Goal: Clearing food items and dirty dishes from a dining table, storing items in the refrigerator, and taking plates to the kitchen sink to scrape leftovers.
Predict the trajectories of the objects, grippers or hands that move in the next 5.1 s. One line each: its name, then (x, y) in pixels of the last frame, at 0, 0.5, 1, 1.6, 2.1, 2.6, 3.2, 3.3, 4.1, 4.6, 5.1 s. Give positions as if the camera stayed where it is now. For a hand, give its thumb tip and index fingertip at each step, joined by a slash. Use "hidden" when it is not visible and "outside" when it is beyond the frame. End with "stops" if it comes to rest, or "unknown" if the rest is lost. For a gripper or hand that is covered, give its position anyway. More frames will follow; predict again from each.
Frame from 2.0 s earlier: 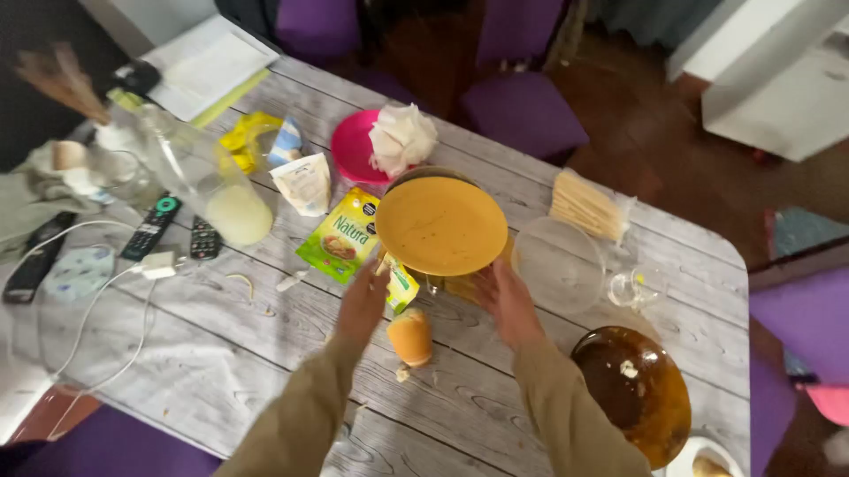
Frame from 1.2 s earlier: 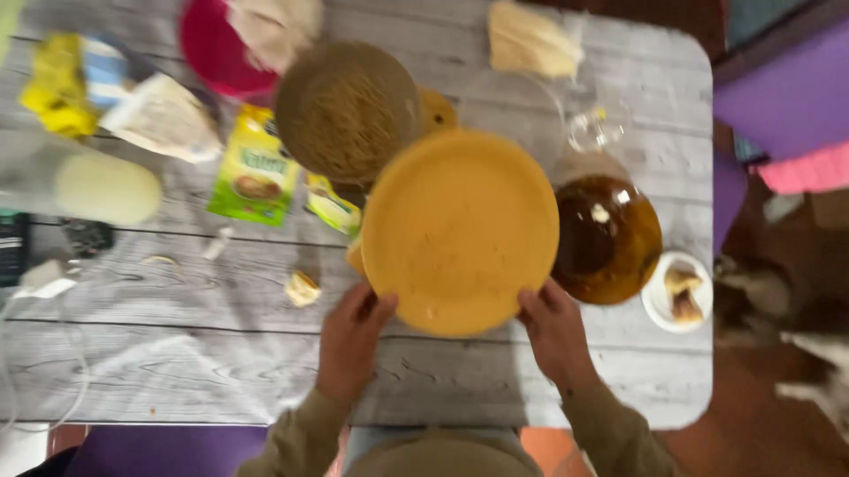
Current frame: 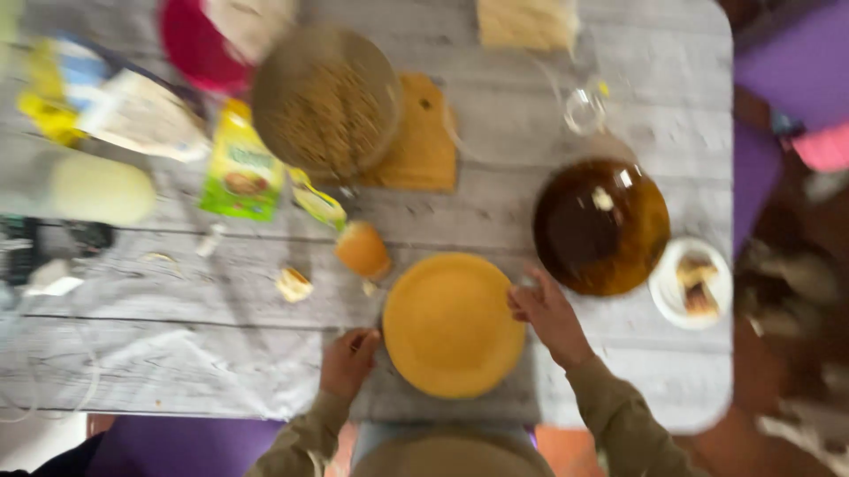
clear plastic bowl: (501, 109) (501, 109) (499, 294) (474, 274) hidden hidden (590, 347) (586, 348) (614, 405) outside hidden
pink plastic bowl: (212, 40) (212, 40) (212, 40) (212, 40) (220, 40) outside (447, 341) (461, 348) (538, 399) (553, 398) (541, 405)
crumpled white paper napkins: (249, 21) (249, 21) (249, 21) (249, 21) (249, 21) outside (462, 350) (469, 312) stops
left hand: (376, 334)/(376, 339) (401, 322)/(409, 322) (422, 321)/(405, 279) (301, 245)/(315, 240) (223, 85)/(233, 92) (161, 35)/(162, 38) (398, 392)/(391, 382) (404, 397)/(396, 395) (451, 408)/(450, 368) (499, 367)/(497, 334) (516, 342)/(523, 318)
right hand: (517, 292)/(519, 275) (479, 185)/(489, 168) (526, 358)/(529, 327) (521, 323)/(523, 300) unknown

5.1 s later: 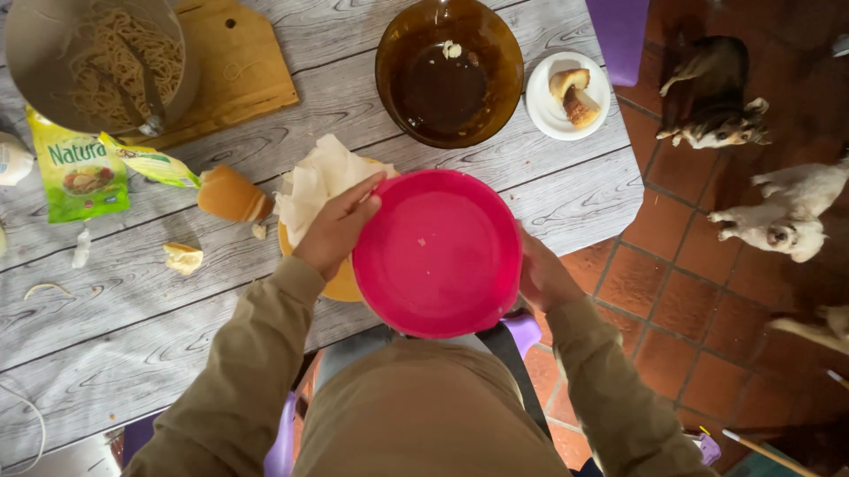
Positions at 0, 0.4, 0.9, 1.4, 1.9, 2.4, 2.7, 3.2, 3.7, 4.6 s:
pink plastic bowl: (436, 252) (469, 241) (499, 211) stops
crumpled white paper napkins: (325, 183) (325, 183) (325, 183) (325, 183) (349, 200) (330, 198) stops
white and blue condiment pouches: (13, 159) (13, 159) (13, 159) (13, 159) (13, 159) (13, 159) (13, 159) (13, 159) outside (60, 174)
left hand: (378, 200)/(384, 177) (409, 225)/(408, 228) (434, 241)/(424, 231) (300, 205)/(266, 177) (361, 258)/(331, 215) (187, 261)/(186, 254) (131, 251)/(124, 247) (111, 197)/(131, 203) outside outside
right hand: (516, 225)/(487, 225) (530, 248)/(522, 228) (551, 226)/(569, 201) (414, 249)/(414, 235) (421, 266)/(421, 251) (414, 245)/(414, 233) (395, 241)/(398, 213) (407, 243)/(405, 222) (429, 245)/(426, 227) (272, 236)/(269, 205)

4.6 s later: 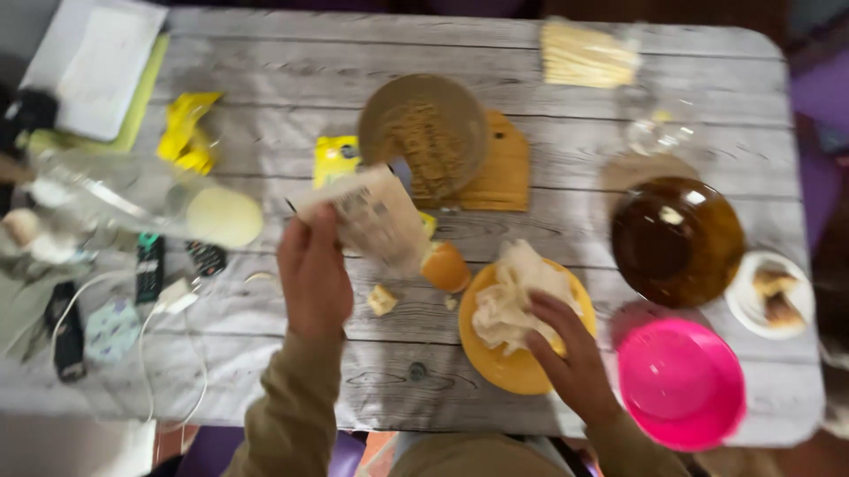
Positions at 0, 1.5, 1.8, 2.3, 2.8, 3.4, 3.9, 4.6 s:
white and blue condiment pouches: (371, 216) outside outside outside outside outside outside hidden
left hand: (324, 210)/(340, 214) outside outside outside outside outside outside outside
right hand: (531, 339)/(533, 310) outside outside outside outside outside outside unknown

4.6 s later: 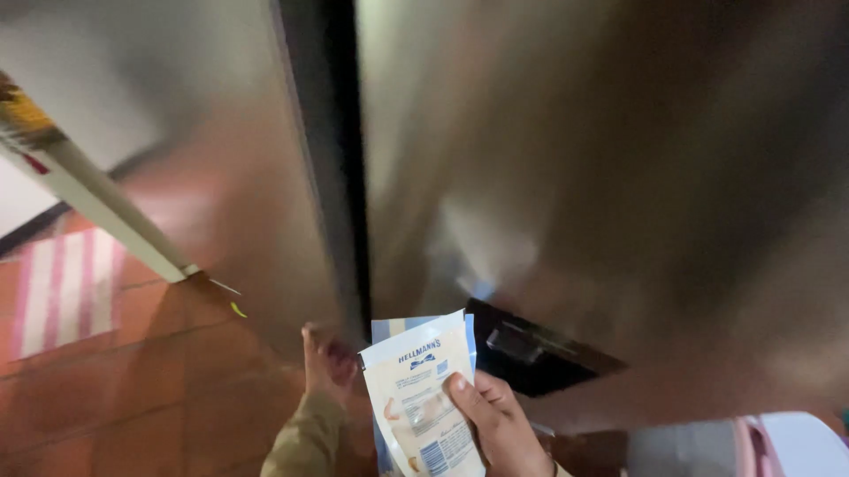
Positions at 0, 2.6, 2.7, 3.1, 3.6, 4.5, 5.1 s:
white and blue condiment pouches: (424, 395) outside outside hidden hidden hidden hidden
steel refrigerator door: (199, 172) (36, 180) (36, 180) hidden hidden hidden hidden
right hand: (455, 377)/(427, 381) outside (58, 341)/(16, 315) outside unknown

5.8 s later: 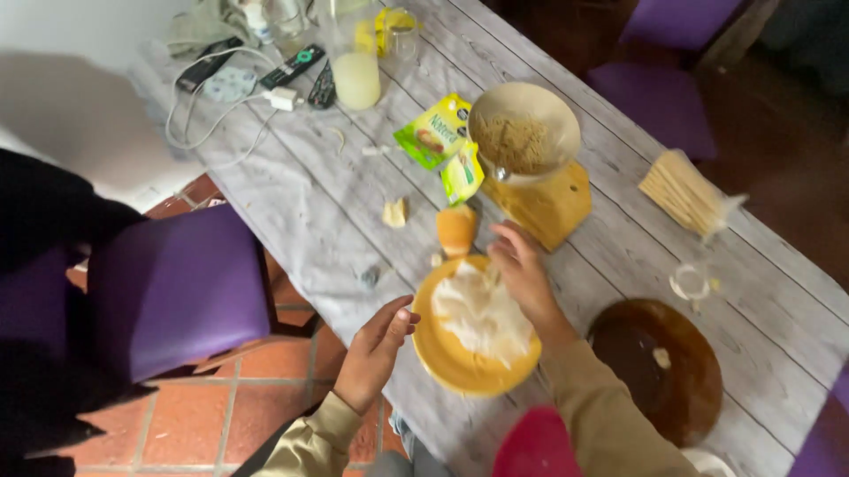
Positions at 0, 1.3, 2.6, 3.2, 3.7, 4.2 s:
large yellow-green Natura pouch: (435, 130) (437, 133) (497, 301) stops
small yellow-green Natura pouch: (462, 174) (551, 341) (482, 359) (415, 276) (382, 279) (444, 307)
left hand: (402, 312)/(411, 296) (418, 138)/(410, 132) (470, 367)/(486, 363) (369, 261)/(384, 251) (354, 263)/(367, 250) (371, 284)/(387, 270)
right hand: (491, 248)/(492, 227) (543, 379)/(559, 361) (522, 404)/(524, 383) (447, 253)/(428, 261) (391, 250)/(391, 247) (451, 291)/(461, 287)

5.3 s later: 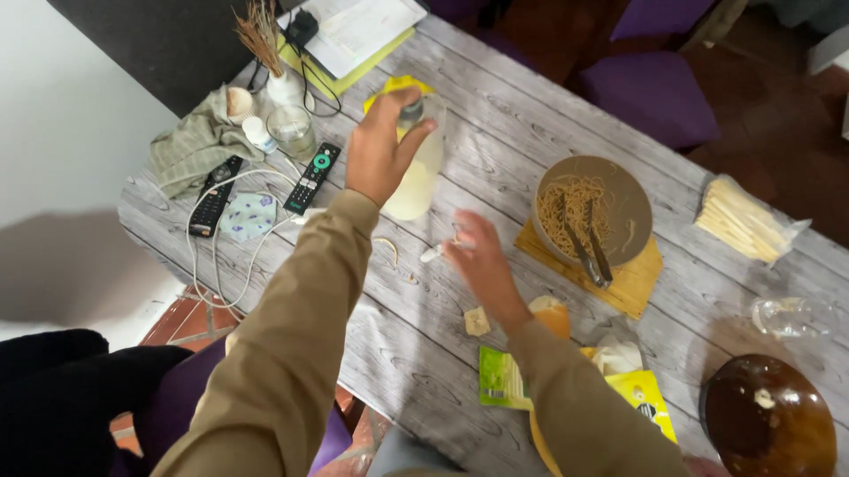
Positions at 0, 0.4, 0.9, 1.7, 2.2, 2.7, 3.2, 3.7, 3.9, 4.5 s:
clear plastic bottle of pale drink: (413, 162) (493, 246) (565, 329) (672, 438) (696, 430) (672, 425) (658, 412) (636, 388) (634, 388) (627, 376)
grey bottle cap: (411, 111) (493, 160) (696, 260) outside outside outside outside outside outside (808, 379)
left hand: (432, 120)/(410, 88) (522, 186)/(496, 130) (696, 282)/(688, 243) outside outside outside outside outside outside outside
right hand: (450, 244)/(458, 216) (538, 295)/(489, 280) (613, 408)/(558, 375) outside outside outside outside outside/(646, 448) outside/(652, 442) outside/(664, 433)

